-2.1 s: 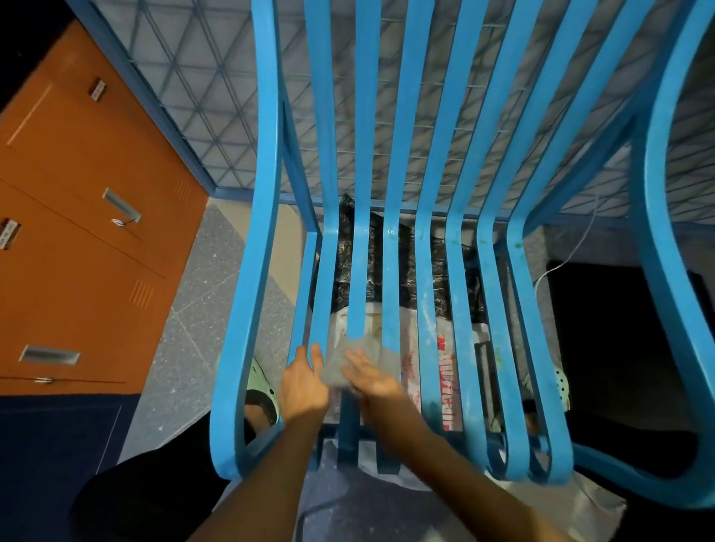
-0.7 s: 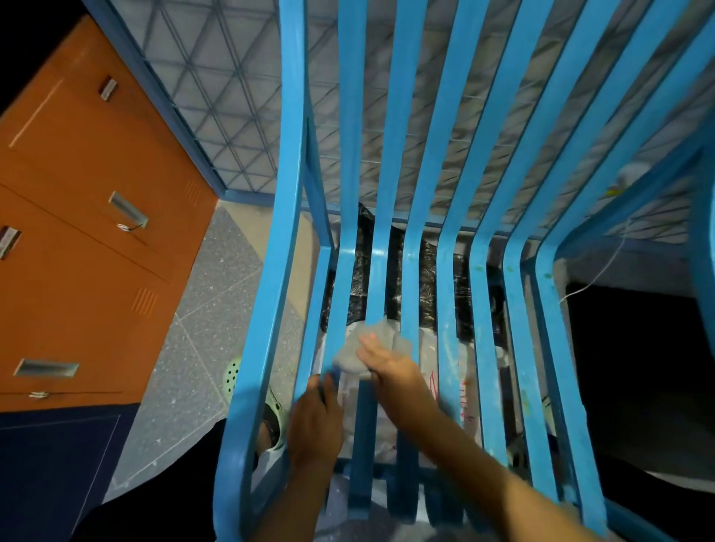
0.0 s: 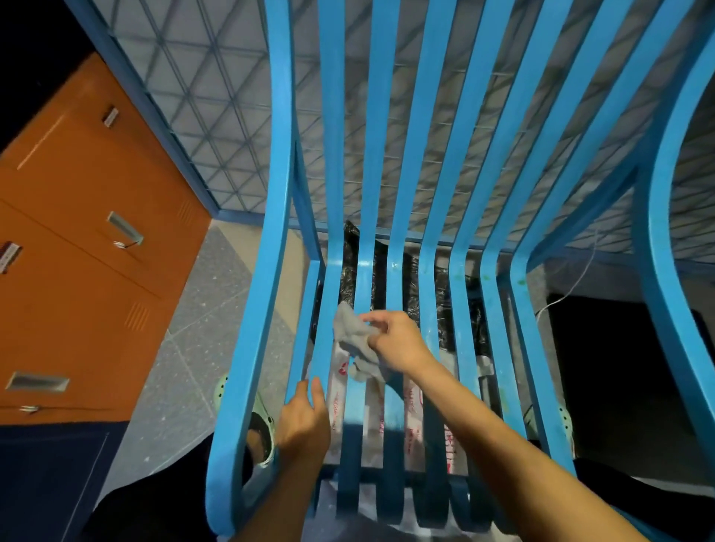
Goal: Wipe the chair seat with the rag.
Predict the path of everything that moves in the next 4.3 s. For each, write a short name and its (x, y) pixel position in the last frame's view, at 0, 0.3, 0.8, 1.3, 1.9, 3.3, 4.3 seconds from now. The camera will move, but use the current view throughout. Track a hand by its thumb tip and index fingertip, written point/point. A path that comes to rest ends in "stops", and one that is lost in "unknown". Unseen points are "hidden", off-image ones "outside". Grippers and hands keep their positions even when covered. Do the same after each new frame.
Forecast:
gray rag: (357, 340) (354, 338) (343, 375) (355, 284) (357, 261) (396, 462) (388, 440)
left hand: (314, 376)/(313, 385) (312, 394)/(316, 394) (315, 412)/(316, 400) (336, 330)/(317, 321) (338, 325)/(323, 325) (348, 453)/(341, 411) (356, 466)/(364, 421)
right hand: (377, 338)/(362, 320) (370, 341)/(357, 324) (342, 383)/(343, 372) (367, 289)/(374, 291) (373, 279)/(367, 266) (407, 476)/(392, 452) (409, 470)/(396, 438)

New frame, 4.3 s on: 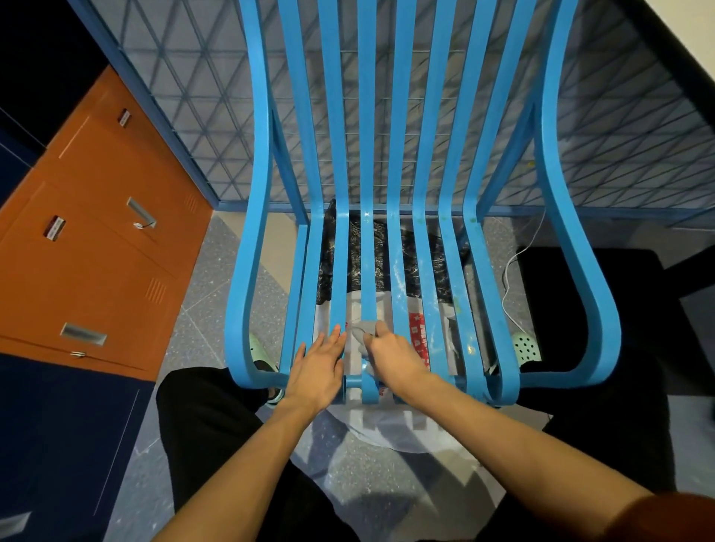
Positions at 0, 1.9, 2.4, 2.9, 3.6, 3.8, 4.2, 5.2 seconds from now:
gray rag: (364, 336) (365, 277) (363, 215) (367, 247) (369, 349) (367, 345) (364, 281) (364, 277)
left hand: (340, 355)/(345, 325) (344, 285)/(341, 263) (345, 262)/(342, 241) (346, 261)/(344, 243) (348, 305)/(342, 285) (348, 311)/(341, 286) (348, 290)/(343, 263) (347, 289)/(342, 265)
right hand: (382, 356)/(371, 336) (375, 280)/(368, 273) (374, 229)/(374, 228) (376, 259)/(374, 251) (383, 370)/(364, 331) (377, 360)/(364, 335) (381, 292)/(370, 280) (378, 293)/(367, 271)

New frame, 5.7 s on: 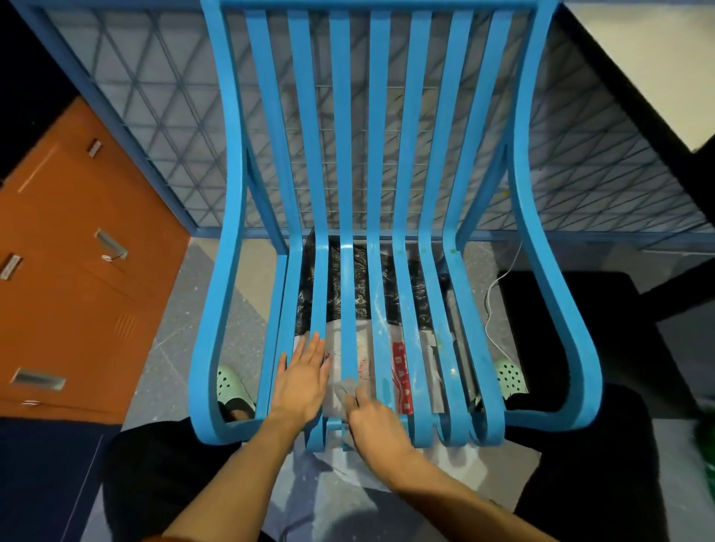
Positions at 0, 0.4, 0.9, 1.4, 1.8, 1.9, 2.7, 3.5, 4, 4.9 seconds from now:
gray rag: (349, 396) (350, 368) (349, 433) (388, 405) (382, 368) (380, 358) (380, 374) (379, 374) (391, 411) (389, 424)
left hand: (326, 358)/(321, 334) (325, 369)/(322, 344) (324, 377)/(319, 343) (361, 406)/(359, 368) (362, 405)/(360, 366) (362, 406)/(361, 367) (361, 388)/(356, 350) (369, 430)/(356, 350) stops
right hand: (360, 416)/(347, 388) (365, 388)/(355, 365) (370, 466)/(348, 426) (397, 431)/(381, 408) (395, 400)/(384, 370) (399, 388)/(386, 368) (402, 403)/(386, 379) (391, 397)/(376, 367) (373, 442)/(377, 427) (370, 452)/(362, 428)

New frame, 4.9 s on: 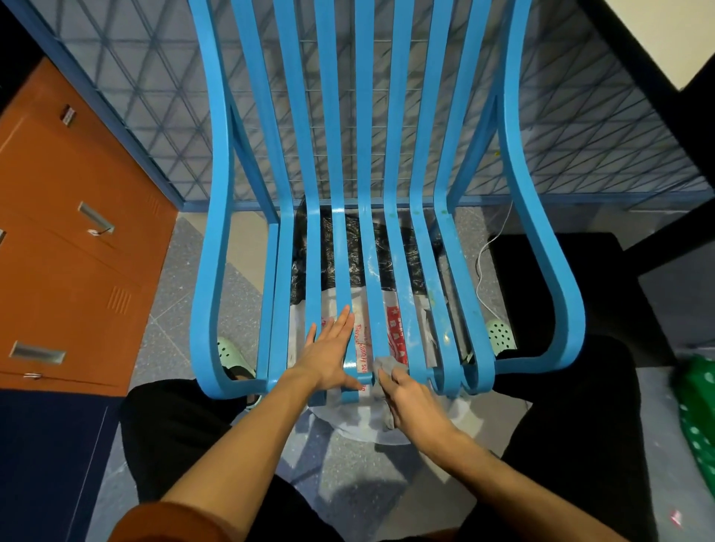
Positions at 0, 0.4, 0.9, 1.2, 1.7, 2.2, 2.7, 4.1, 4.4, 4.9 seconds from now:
gray rag: (385, 374) (377, 336) (371, 263) (377, 271) (373, 287) (367, 215) (373, 301) (383, 340) (385, 357) (382, 336)
left hand: (365, 385)/(352, 310) (360, 339)/(352, 303) (361, 311)/(350, 281) (362, 310)/(350, 280) (351, 289)/(347, 265) (351, 291)/(347, 266) (346, 290)/(345, 266) (353, 298)/(350, 276) (359, 339)/(355, 310) (355, 353)/(354, 318)
right hand: (369, 399)/(361, 380) (395, 364)/(374, 326) (388, 283)/(377, 266) (379, 274)/(371, 266) (385, 302)/(369, 279) (385, 237)/(375, 224) (374, 311)/(362, 301) (388, 359)/(372, 337) (390, 378)/(378, 364) (394, 364)/(374, 329)

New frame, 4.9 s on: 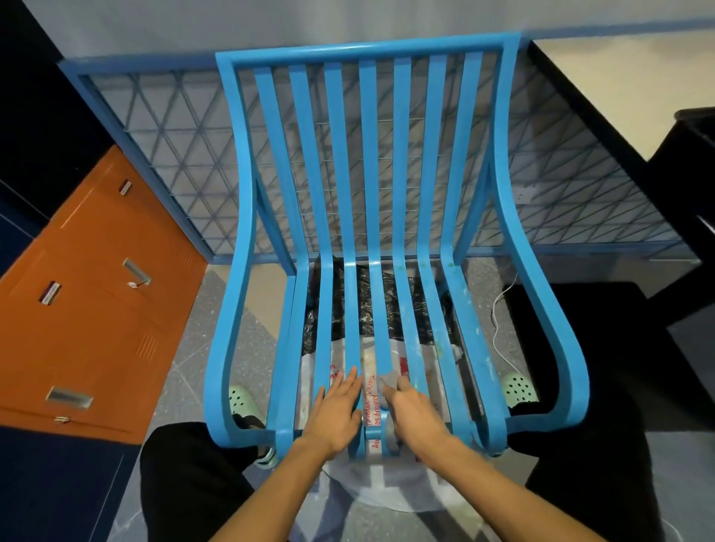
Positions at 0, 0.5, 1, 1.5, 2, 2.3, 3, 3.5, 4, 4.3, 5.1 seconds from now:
gray rag: (389, 388) (392, 457) (396, 452) (401, 430) (417, 439) (418, 430) (425, 428) (427, 423) (428, 436) (435, 439) (415, 409)
left hand: (362, 405)/(362, 369) (391, 451)/(391, 445) (389, 470)/(394, 435) (375, 449)/(376, 415) (417, 446)/(392, 396) (414, 423)/(411, 410) (398, 406)/(408, 407) (388, 409)/(393, 408) (396, 411)/(414, 406) (428, 427)/(428, 432) (370, 383)/(377, 376)
right hand: (401, 418)/(381, 381) (400, 461)/(395, 429) (396, 449)/(406, 440) (429, 428)/(431, 430) (444, 416)/(445, 418) (447, 414)/(449, 402) (449, 407)/(441, 407) (454, 401)/(444, 392) (431, 399)/(417, 395) (456, 410)/(464, 391) (423, 432)/(425, 385)

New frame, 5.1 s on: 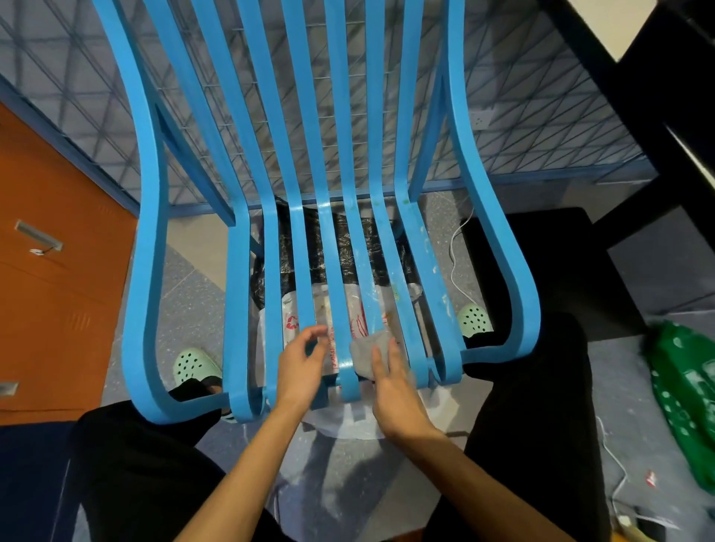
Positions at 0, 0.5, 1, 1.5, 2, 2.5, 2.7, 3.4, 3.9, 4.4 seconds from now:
gray rag: (372, 356) (369, 332) (373, 273) (367, 300) (366, 263) (366, 333) (362, 318) (353, 295) (366, 303) (359, 270)
left hand: (324, 336)/(330, 328) (341, 309)/(336, 287) (339, 303)/(337, 286) (340, 282)/(335, 261) (340, 271)/(330, 249) (324, 299)/(315, 274) (320, 295)/(314, 272) (316, 280)/(325, 278) (337, 281)/(333, 261) (334, 279)/(331, 258)
right hand: (381, 377)/(381, 332) (378, 379)/(373, 338) (378, 287)/(367, 255) (370, 321)/(363, 293) (379, 278)/(364, 257) (358, 362)/(345, 331) (350, 339)/(337, 318) (340, 319)/(327, 301) (368, 324)/(360, 299) (366, 275)/(358, 253)

